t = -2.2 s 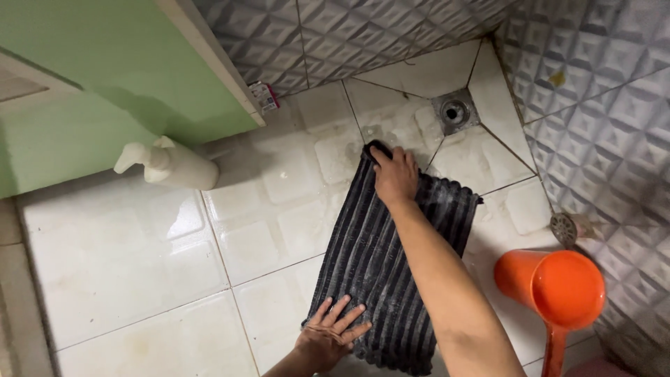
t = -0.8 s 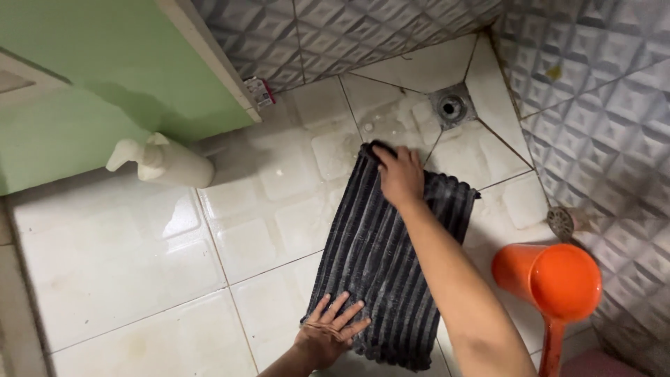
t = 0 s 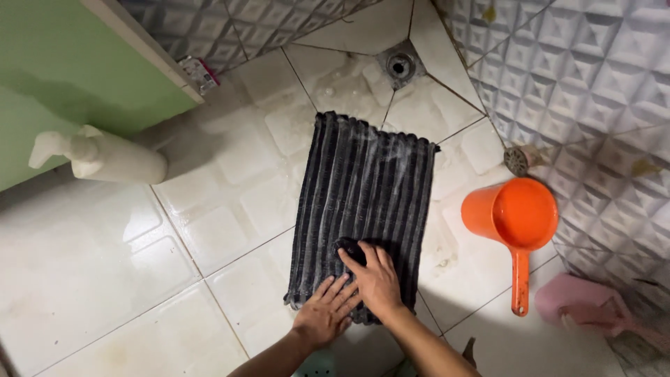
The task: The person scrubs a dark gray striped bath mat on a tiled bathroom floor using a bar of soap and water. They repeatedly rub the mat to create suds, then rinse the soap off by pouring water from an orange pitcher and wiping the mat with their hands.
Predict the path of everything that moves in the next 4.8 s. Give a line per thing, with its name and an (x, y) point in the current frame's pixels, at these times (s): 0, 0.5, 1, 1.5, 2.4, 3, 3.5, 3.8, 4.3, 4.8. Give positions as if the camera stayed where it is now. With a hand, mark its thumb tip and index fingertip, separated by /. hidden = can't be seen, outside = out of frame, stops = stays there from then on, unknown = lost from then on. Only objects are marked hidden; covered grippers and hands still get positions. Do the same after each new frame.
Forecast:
black scrub brush: (352, 251) (369, 168) (381, 134) (332, 258) (359, 121) (387, 259) (389, 223) (397, 166) (409, 143) (400, 262)
left hand: (352, 320)/(361, 292) (355, 322)/(367, 294) (356, 323)/(368, 297) (353, 324)/(358, 306) (354, 318)/(365, 297) (369, 322)/(380, 291) (375, 324)/(390, 297) (373, 320)/(388, 297) (375, 321)/(389, 297) (381, 321)/(398, 298)
right hand: (360, 273)/(342, 249) (371, 182)/(359, 164) (376, 150)/(370, 130) (345, 280)/(320, 259) (360, 136)/(353, 115) (388, 276)/(379, 257) (390, 239)/(376, 215) (397, 183)/(389, 162) (404, 158)/(399, 138) (403, 278)/(396, 258)

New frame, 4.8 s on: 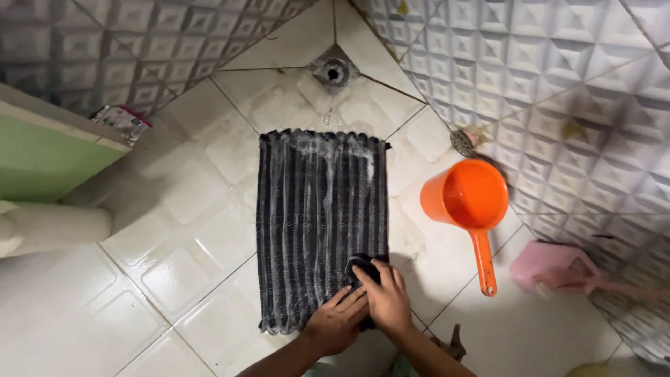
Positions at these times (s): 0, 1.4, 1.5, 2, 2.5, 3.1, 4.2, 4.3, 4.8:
black scrub brush: (362, 269) (379, 166) (372, 200) (368, 258) (373, 167) (361, 179) (346, 137) (346, 135) (326, 274)
left hand: (357, 332)/(370, 304) (361, 331)/(375, 306) (362, 332)/(375, 305) (362, 333)/(374, 306) (359, 329)/(372, 307) (362, 331)/(374, 309) (363, 334)/(376, 310) (361, 333)/(374, 309) (329, 335)/(335, 305)
right hand: (368, 284)/(356, 266) (377, 182)/(373, 163) (373, 217)/(367, 199) (378, 278)/(360, 256) (370, 178)/(362, 164) (364, 196)/(355, 177) (346, 150)/(337, 133) (347, 149)/(338, 130) (339, 284)/(316, 272)

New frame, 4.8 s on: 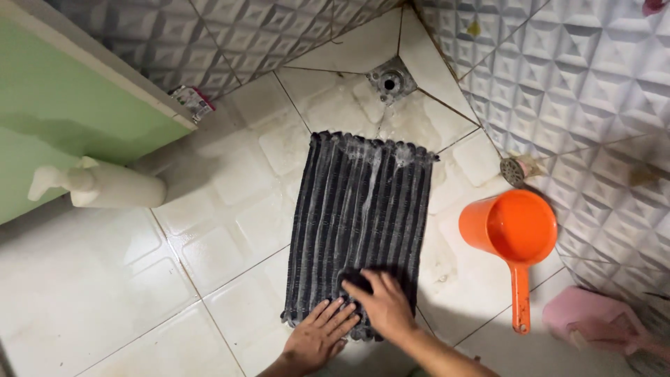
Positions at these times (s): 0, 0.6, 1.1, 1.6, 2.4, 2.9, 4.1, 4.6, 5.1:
black scrub brush: (356, 282) (362, 189) (375, 146) (325, 275) (359, 134) (305, 287) (317, 229) (335, 231) (366, 132)
left hand: (348, 343)/(358, 315) (343, 350)/(353, 323) (342, 350)/(352, 321) (323, 341)/(327, 311) stops
right hand: (367, 294)/(347, 278) (365, 204)/(352, 187) (371, 163)/(367, 143) (341, 287)/(315, 275) (357, 148)/(351, 130) (320, 298)/(297, 285) (326, 244)/(306, 229) (338, 248)/(322, 232) (365, 146)/(363, 127)

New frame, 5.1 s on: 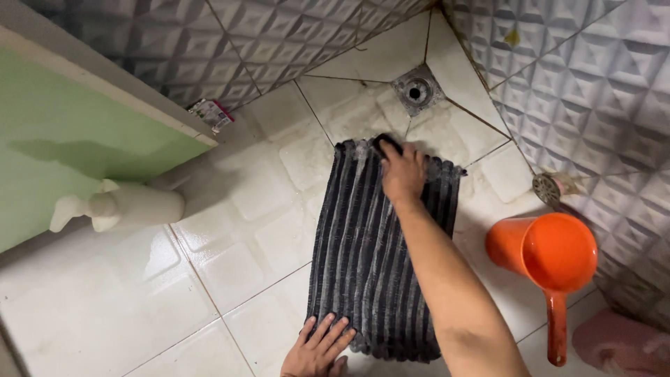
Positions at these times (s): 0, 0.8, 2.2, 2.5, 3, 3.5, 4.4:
dark gray striped bath mat: (383, 249) (383, 259) (407, 264) (411, 259) (418, 254) (418, 266) (410, 264)
black scrub brush: (388, 147) (472, 289) (485, 315) stops
left hand: (343, 359)/(349, 331) (334, 351)/(337, 326) (383, 354)/(398, 328) (376, 356)/(392, 333) (395, 370)/(416, 353) (379, 360)/(386, 335) (354, 351)/(360, 331)
right hand: (387, 162)/(385, 142) (454, 278)/(478, 268) (402, 274)/(404, 244) (409, 276)/(413, 245) (436, 274)/(441, 247) (431, 226)/(431, 212) (431, 234)/(454, 221)

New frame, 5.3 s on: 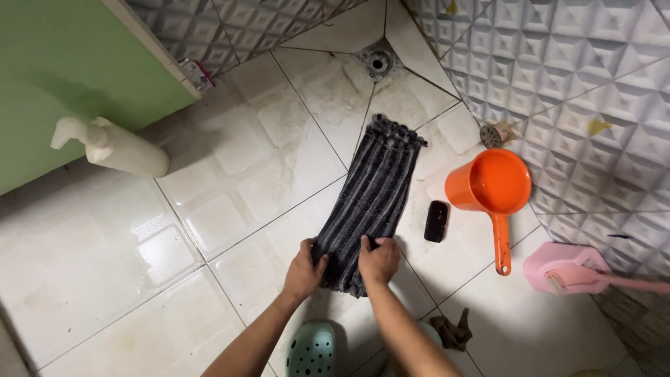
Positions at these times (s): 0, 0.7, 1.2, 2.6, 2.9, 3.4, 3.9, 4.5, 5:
dark gray striped bath mat: (373, 204) (374, 204) (369, 206) (376, 213) (375, 211) (326, 194) (318, 211) (325, 221) (330, 203)
left hand: (325, 255)/(313, 238) (334, 281)/(342, 260) (351, 273)/(348, 263) (345, 269)/(329, 252) (338, 267)/(332, 261) (299, 268)/(289, 252) (333, 284)/(325, 255) (332, 288)/(326, 263) (344, 324)/(330, 267)
right hand: (364, 237)/(377, 242) (412, 174)/(418, 171) (409, 170)/(411, 157) (377, 150)/(395, 130) (373, 144)/(380, 130) (325, 124)/(332, 108) (311, 166)/(318, 157) (301, 232)/(304, 230) (327, 122)/(337, 119)

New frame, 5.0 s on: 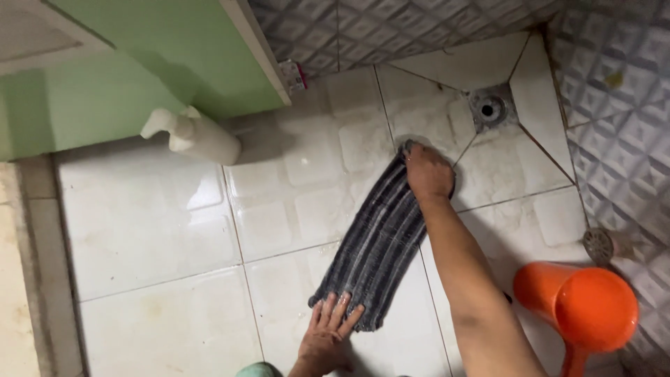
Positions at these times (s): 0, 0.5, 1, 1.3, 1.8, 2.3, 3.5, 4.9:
dark gray striped bath mat: (381, 239) (367, 253) (373, 246) (374, 239) (368, 258) (373, 249) (369, 255) (369, 255)
right hand: (406, 152)/(417, 151) (341, 255)/(342, 242) (376, 184)/(374, 175) (393, 159)/(394, 150) (349, 281)/(348, 268) (395, 202)/(392, 196) (356, 214)/(354, 205) (386, 218)/(385, 213)

